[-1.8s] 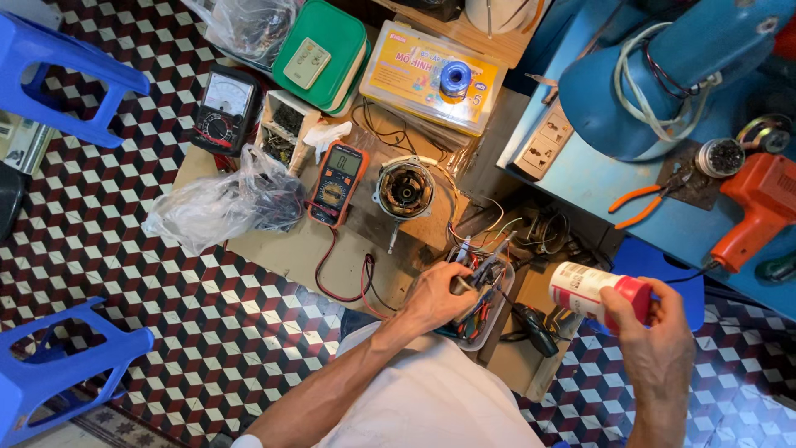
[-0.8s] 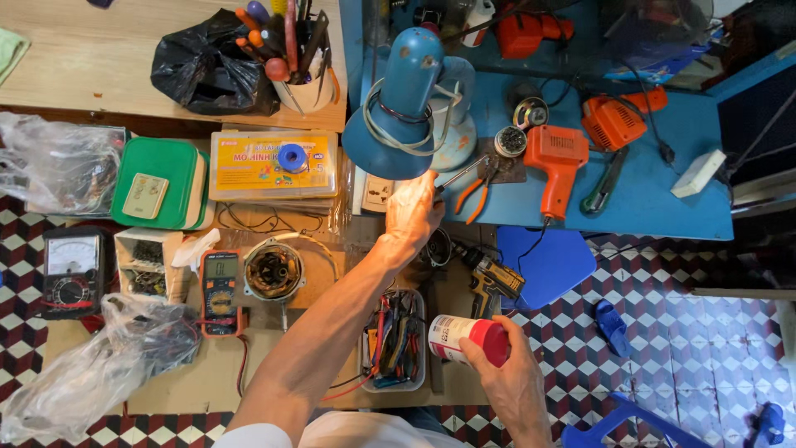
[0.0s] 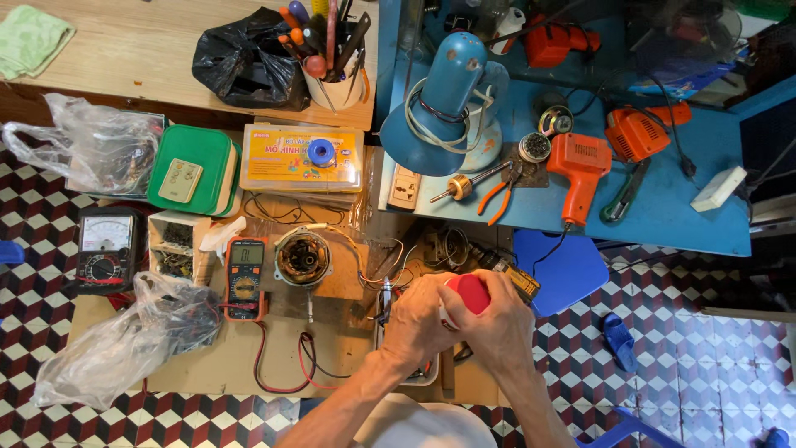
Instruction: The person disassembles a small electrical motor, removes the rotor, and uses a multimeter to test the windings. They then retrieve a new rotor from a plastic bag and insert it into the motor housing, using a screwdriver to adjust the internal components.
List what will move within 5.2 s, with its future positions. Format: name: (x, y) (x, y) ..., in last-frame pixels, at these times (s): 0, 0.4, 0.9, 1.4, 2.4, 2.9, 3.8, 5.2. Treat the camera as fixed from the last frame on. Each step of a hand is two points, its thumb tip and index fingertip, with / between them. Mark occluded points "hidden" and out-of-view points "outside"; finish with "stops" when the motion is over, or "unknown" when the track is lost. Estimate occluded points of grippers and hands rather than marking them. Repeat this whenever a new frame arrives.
white plastic parts jar with red label: (458, 306) (405, 357) (413, 298) (413, 304) (310, 334) (313, 330) (298, 334) (293, 338)
red jar lid: (468, 295) (444, 347) (538, 195) (536, 201) stops
red and black multimeter test leads: (283, 360) (283, 360) (283, 360) (283, 360) (283, 360) (283, 360) (359, 354) (289, 349)
left hand: (472, 320)/(463, 271) (409, 392)/(439, 349) (435, 325)/(419, 270) (434, 328)/(409, 276) (340, 344)/(323, 323) (338, 351)/(316, 317) (320, 356)/(303, 322) (321, 360)/(299, 322)
right hand: (444, 294)/(473, 279) (450, 377)/(422, 332) (516, 194)/(554, 194) (494, 273)/(487, 272) (394, 327)/(420, 342) (387, 324)/(425, 324) (390, 339)/(398, 338) (409, 309)/(436, 316)

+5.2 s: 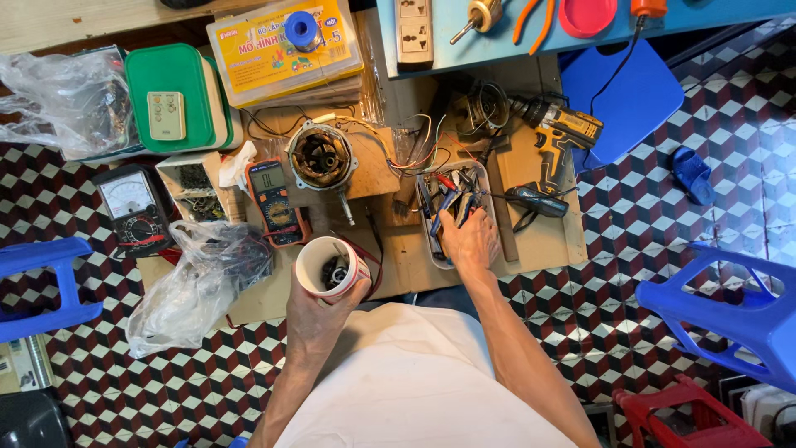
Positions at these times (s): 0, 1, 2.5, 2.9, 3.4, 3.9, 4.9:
white plastic parts jar with red label: (331, 270) (356, 265) (395, 255) (419, 226) (430, 142) stops
metal tweezers: hidden hidden hidden (503, 265) (571, 103) (459, 119) (446, 123)
blue-handled hand tool: (445, 212) (508, 221) (498, 232) (498, 232) (498, 232) hidden hidden
left hand: (367, 284)/(331, 253) (390, 287)/(351, 249) (421, 280)/(390, 234) (445, 247)/(405, 193) (455, 162)/(413, 111) (450, 162)/(411, 115) (450, 162)/(414, 119)
right hand: (445, 214)/(476, 215) (517, 217)/(508, 213) (468, 221)/(471, 215) (503, 230)/(492, 217) (554, 106)/(550, 103) (446, 128)/(453, 115) (434, 132)/(438, 116)

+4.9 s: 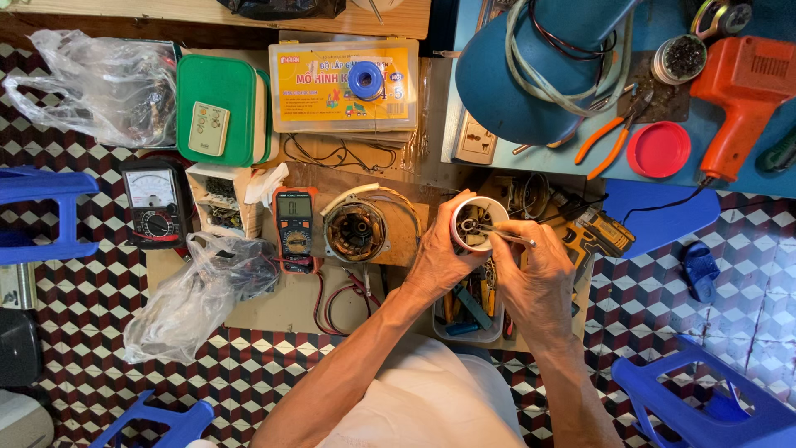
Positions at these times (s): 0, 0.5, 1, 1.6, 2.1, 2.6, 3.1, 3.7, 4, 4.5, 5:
white plastic parts jar with red label: (479, 225) (478, 227) (476, 224) (479, 234) (478, 236) (483, 241) stops
metal tweezers: (507, 235) (500, 233) (527, 240) (524, 249) (516, 243) (501, 249) (518, 255) (521, 258) (523, 246) (508, 240) (525, 245)
left hand: (494, 249)/(470, 193) (494, 253)/(469, 194) (495, 250)/(469, 194) (495, 258)/(472, 202) (496, 262)/(473, 202) (496, 267)/(476, 206) (500, 268)/(480, 208) (499, 264)/(480, 204) (500, 266)/(482, 207) (496, 264)/(488, 209) (498, 265)/(479, 205)
right hand: (492, 237)/(501, 225) (485, 234)/(494, 226) (513, 242)/(522, 234) (508, 249)/(516, 239) (498, 244)/(506, 235) (487, 251)/(492, 239) (504, 252)/(510, 244) (502, 253)/(512, 245) (507, 247)/(515, 237) (492, 237)/(501, 230) (509, 242)/(518, 233)

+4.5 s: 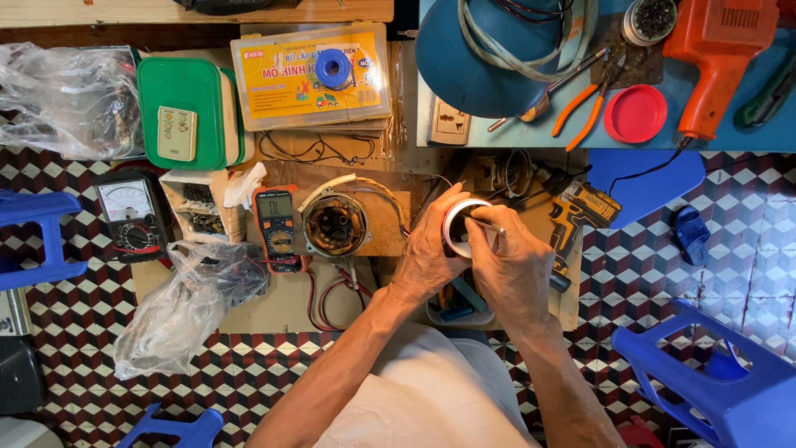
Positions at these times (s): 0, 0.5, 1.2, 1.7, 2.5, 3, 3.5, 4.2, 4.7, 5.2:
metal tweezers: (486, 224) (504, 228) (485, 222) (505, 226) (507, 241) (508, 239) (547, 237) (546, 233) (541, 235) (565, 240)
left hand: (480, 249)/(466, 194) (482, 250)/(457, 190) (479, 250)/(459, 193) (482, 250)/(459, 193) (483, 254)/(464, 194) (485, 255)/(467, 197) (484, 253)/(461, 193) (484, 255)/(459, 197) (484, 261)/(461, 199) (479, 264)/(448, 201)
right hand: (470, 222)/(478, 214) (488, 226)/(496, 216) (470, 221)/(479, 213) (488, 230)/(497, 218) (486, 240)/(494, 229) (487, 238)/(495, 227) (530, 236)/(539, 232) (558, 235)/(555, 230) (549, 235)/(549, 231) (575, 240)/(572, 235)

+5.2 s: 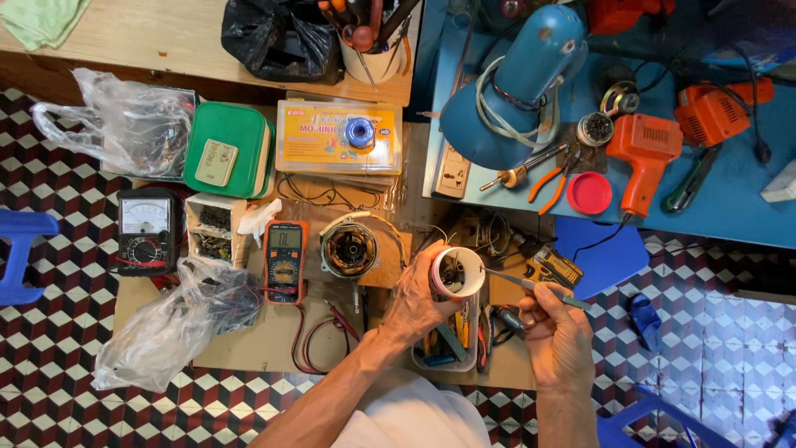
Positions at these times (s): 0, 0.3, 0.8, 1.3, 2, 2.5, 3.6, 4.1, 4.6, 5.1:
white plastic parts jar with red label: (456, 274) (428, 261) (310, 116) stops
metal tweezers: (539, 289) (539, 280) (504, 262) (495, 255) (517, 287) (470, 259) (480, 263) (483, 255) (493, 259) hidden
small washer: (483, 269) (468, 261) (444, 248) (424, 241) (426, 249) (436, 262) hidden hidden (450, 231) hidden
left hand: (468, 301)/(447, 244) (446, 290)/(411, 232) (333, 132)/(296, 106) (364, 210)/(363, 197) (415, 248)/(427, 248) (428, 258)/(439, 270) (296, 96)/(293, 94) (414, 222)/(419, 216) (446, 231)/(448, 234) (444, 263)/(448, 265)
right hand: (547, 289)/(544, 285) (548, 281)/(544, 277) (507, 262)/(507, 259) (490, 256)/(496, 250) (517, 268)/(501, 272) (446, 263)/(441, 257) (455, 267)/(449, 267) (461, 259)/(454, 264) (481, 263)/(470, 260) (516, 190)/(511, 198)

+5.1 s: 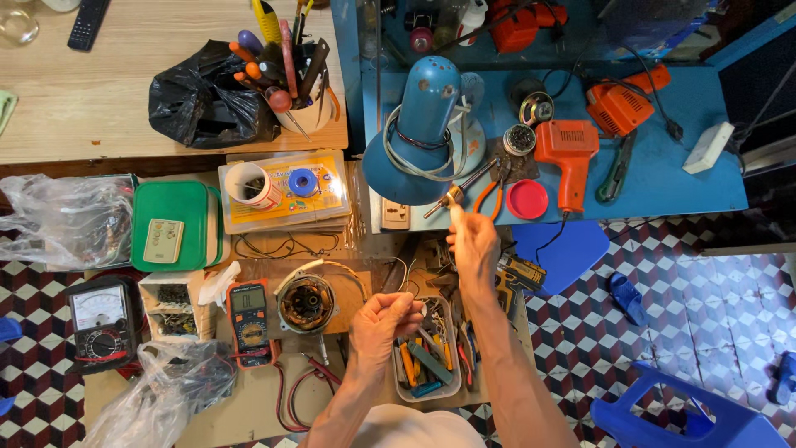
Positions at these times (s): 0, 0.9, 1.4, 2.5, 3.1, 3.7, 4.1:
motor rotor with steel shaft: (453, 198) (446, 282) (445, 306) (459, 321) (444, 327) (431, 327) (431, 327)
small washer: hidden hidden (402, 279) (399, 276) (439, 316) (429, 319) (427, 317)
left hand: (404, 299)/(409, 299) (408, 296)/(409, 294) (396, 280)/(399, 275) (391, 278)/(392, 272) (431, 320)/(433, 301) (415, 324)/(423, 314) (411, 324)/(422, 313)
right hand: (456, 213)/(457, 221) (439, 299)/(451, 275) (436, 325)/(454, 298) (447, 339)/(465, 309) (438, 342)/(456, 315) (435, 343)/(448, 315) (426, 345)/(450, 314)

